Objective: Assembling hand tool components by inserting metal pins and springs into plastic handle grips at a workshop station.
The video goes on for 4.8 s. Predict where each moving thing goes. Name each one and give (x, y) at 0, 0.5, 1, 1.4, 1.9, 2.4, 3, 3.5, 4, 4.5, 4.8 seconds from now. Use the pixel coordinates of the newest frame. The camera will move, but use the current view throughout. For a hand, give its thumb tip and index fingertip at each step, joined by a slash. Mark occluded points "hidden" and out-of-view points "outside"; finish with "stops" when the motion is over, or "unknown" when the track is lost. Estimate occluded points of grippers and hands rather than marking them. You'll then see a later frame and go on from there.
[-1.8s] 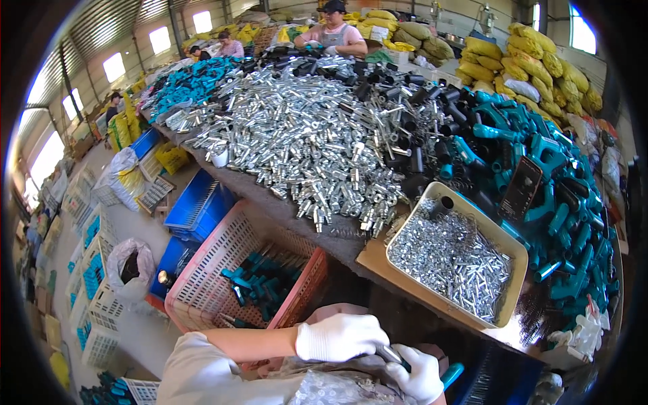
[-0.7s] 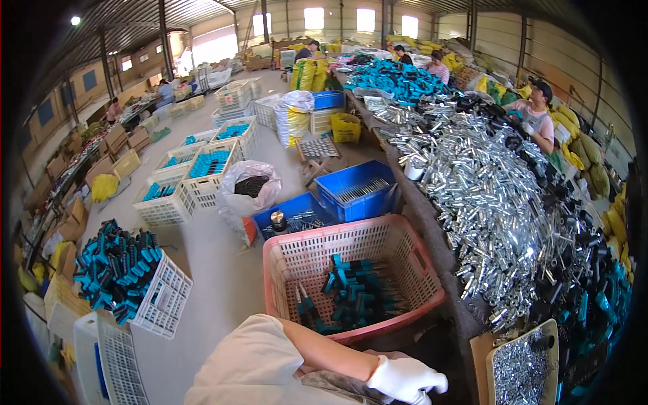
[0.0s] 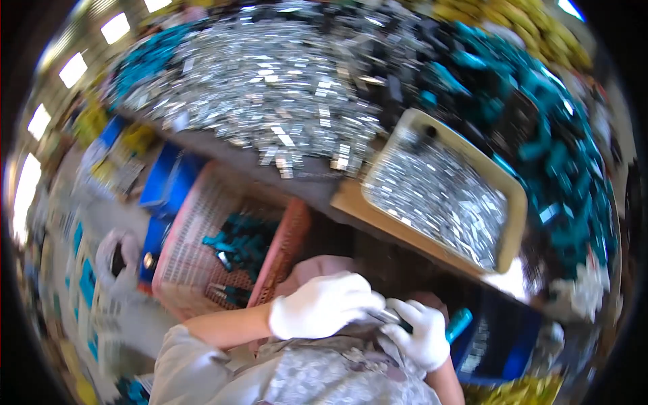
teal spray gun with metal barrel: (410, 324) (445, 319) (361, 309) (359, 318) (374, 303) (369, 292) (358, 269) (231, 222) hidden hidden hidden
left hand: (362, 317)/(374, 304) (379, 347)/(403, 281) (368, 328)/(389, 309) (370, 319)/(374, 298) (382, 311)/(383, 293) (377, 307)/(371, 302) (352, 287)/(351, 262) (223, 229)/(218, 220) (231, 184)/(226, 170) (288, 99)/(290, 92) (321, 58)/(322, 55)
right hand: (382, 327)/(387, 305) (462, 331)/(445, 308) (395, 277)/(399, 275) (369, 293)/(372, 288) (375, 275)/(376, 273) (374, 278)/(377, 277) (418, 281)/(409, 276) (411, 296)/(400, 292) (408, 294)/(395, 288) (408, 259)/(399, 246) (388, 212)/(381, 204)

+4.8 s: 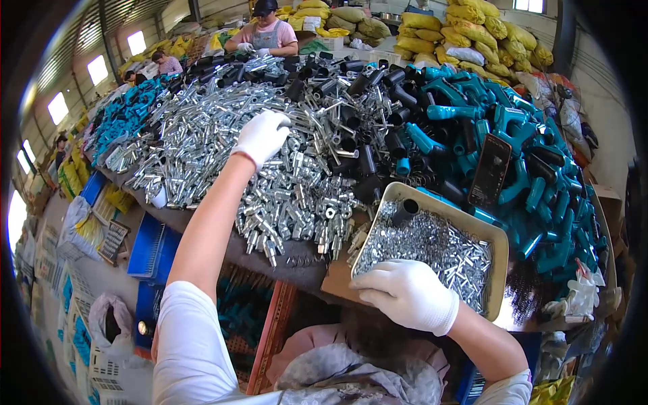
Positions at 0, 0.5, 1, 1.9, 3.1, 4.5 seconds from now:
slotted metal valve body: hidden hidden (266, 184) (315, 305) (298, 328) (369, 369)
coiled metal spring: hidden hidden hidden (409, 297) (317, 302) hidden
left hand: (285, 129)/(286, 123) (302, 118)/(304, 111) (263, 175)/(271, 170) (282, 292)/(308, 291) (316, 349)/(307, 326) (358, 381)/(373, 358)
right hand: (367, 294)/(360, 286) (356, 291)/(351, 281) (400, 165)/(396, 166) (434, 297)/(418, 287) (332, 313)/(334, 298) (382, 380)/(390, 355)

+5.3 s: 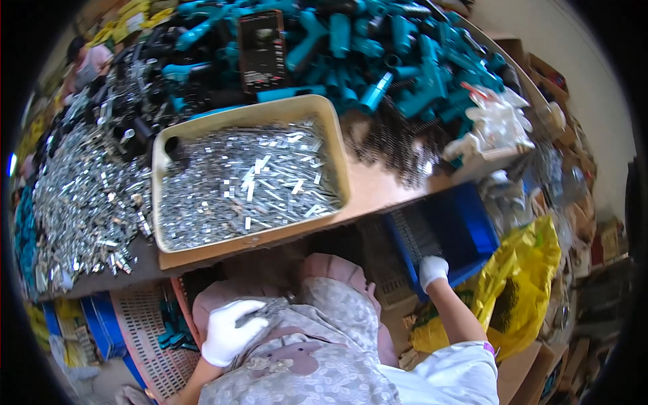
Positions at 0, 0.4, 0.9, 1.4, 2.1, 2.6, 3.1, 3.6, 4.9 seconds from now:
slotted metal valve body: (261, 311) (259, 312) (253, 312) (250, 295) (224, 305) (219, 324) (231, 335) (241, 334) (240, 320)
coiled metal spring: hidden (283, 295) (277, 295) (264, 267) (237, 274) (242, 304) (257, 322) (262, 323) (263, 305)
thin metal rod: hidden hidden hidden (279, 305) (258, 314) (297, 284) (277, 315) (269, 319) hidden
left hand: (265, 323)/(260, 306) (260, 322)/(255, 307) (255, 322)/(248, 307) (258, 322)/(240, 291) (233, 321)/(218, 297) (225, 336)/(212, 315) (238, 343)/(231, 323) (246, 345)/(238, 325) (244, 332)/(234, 318)
right hand: (427, 273)/(426, 272) (426, 265)/(426, 266) (435, 269)/(435, 267) (292, 305)/(291, 291) (261, 318)/(261, 310) (315, 285)/(317, 279) (281, 322)/(280, 311) (261, 336)/(262, 310) (408, 113)/(400, 103)

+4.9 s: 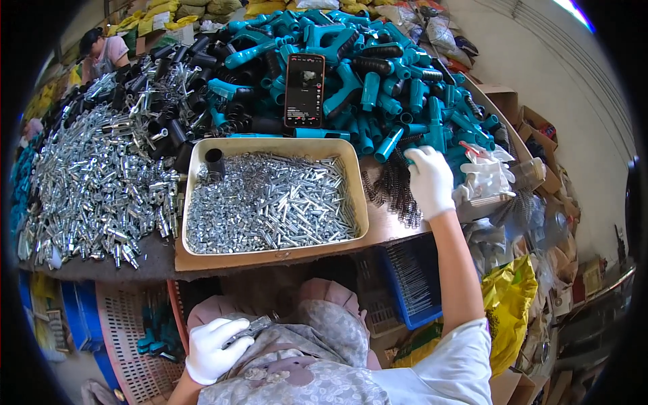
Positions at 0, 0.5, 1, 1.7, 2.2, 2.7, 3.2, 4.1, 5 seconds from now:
slotted metal valve body: (249, 329) (249, 329) (261, 339) (250, 351) (257, 359) (252, 356) (254, 350) (280, 326) (260, 325)
teal plastic handle shell: (429, 140) (402, 135) (297, 330) (271, 343) (275, 352) (269, 347) (267, 342) (264, 329) (233, 336)
small metal pin: hidden hidden hidden hidden hidden hidden hidden (306, 215) (259, 326)
left hand: (251, 340)/(245, 326) (250, 340)/(242, 323) (263, 352)/(259, 331) (271, 363)/(268, 332) (275, 370)/(270, 338) (273, 366)/(266, 335) (272, 361)/(267, 330) (282, 345)/(278, 315) (265, 343)/(255, 314)
right hand: (413, 165)/(408, 156) (393, 147)/(396, 131) (322, 343)/(311, 313) (290, 352)/(275, 311) (296, 355)/(276, 318) (296, 353)/(279, 313) (295, 347)/(293, 325) (306, 235)/(307, 230) (273, 328)/(261, 318)

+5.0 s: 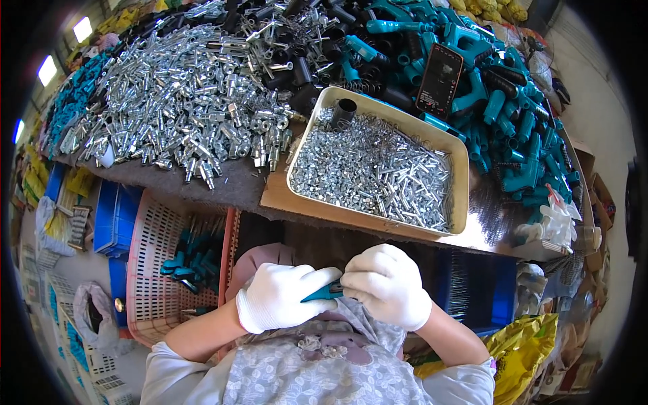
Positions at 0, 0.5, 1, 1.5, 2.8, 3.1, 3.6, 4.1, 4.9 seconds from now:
slotted metal valve body: (340, 287) (330, 283) (336, 297) hidden (327, 284) (333, 275) (313, 252) (327, 279) (315, 284)
coiled metal spring: hidden hidden hidden hidden hidden hidden (343, 246) (357, 275) hidden
teal plastic handle shell: (326, 292) (333, 282) (339, 296) (327, 304) (331, 282) (335, 274) (443, 181) stops
left hand: (331, 306)/(335, 274) (322, 302)/(328, 265) (326, 319)/(331, 280) (328, 319)/(332, 282) (316, 304)/(318, 269) (322, 296)/(326, 257) (308, 272)/(312, 239) (316, 291)/(331, 259) (310, 295)/(319, 274)
right hand: (350, 294)/(347, 280) (393, 284)/(387, 282) (379, 319)/(376, 313) (345, 315)/(347, 300) (440, 213)/(440, 204) (370, 261)/(361, 251) (459, 205)/(464, 185) (384, 271)/(352, 253) (352, 274)/(339, 266)

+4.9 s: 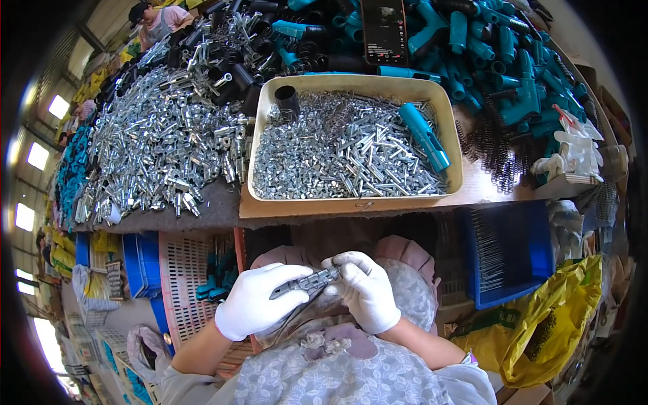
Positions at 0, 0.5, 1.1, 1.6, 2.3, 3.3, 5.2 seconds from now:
slotted metal valve body: (310, 282) (312, 283) (319, 280) (317, 273) (312, 295) hidden hidden
teal plastic handle shell: (424, 138) (424, 138) (424, 138) (430, 128) (381, 280) (342, 314) (325, 289)
left hand: (304, 295)/(309, 272) (304, 295)/(311, 274) (317, 294)/(315, 274) (316, 288)/(310, 268) (307, 306)/(310, 285) (329, 332)/(332, 296) (327, 303)/(320, 279)
right hand: (348, 264)/(335, 258) (342, 265)/(337, 262) (353, 263)/(345, 250) (431, 142)/(447, 136) (386, 291)/(381, 267) (349, 317)/(337, 292) (342, 290)/(342, 277)

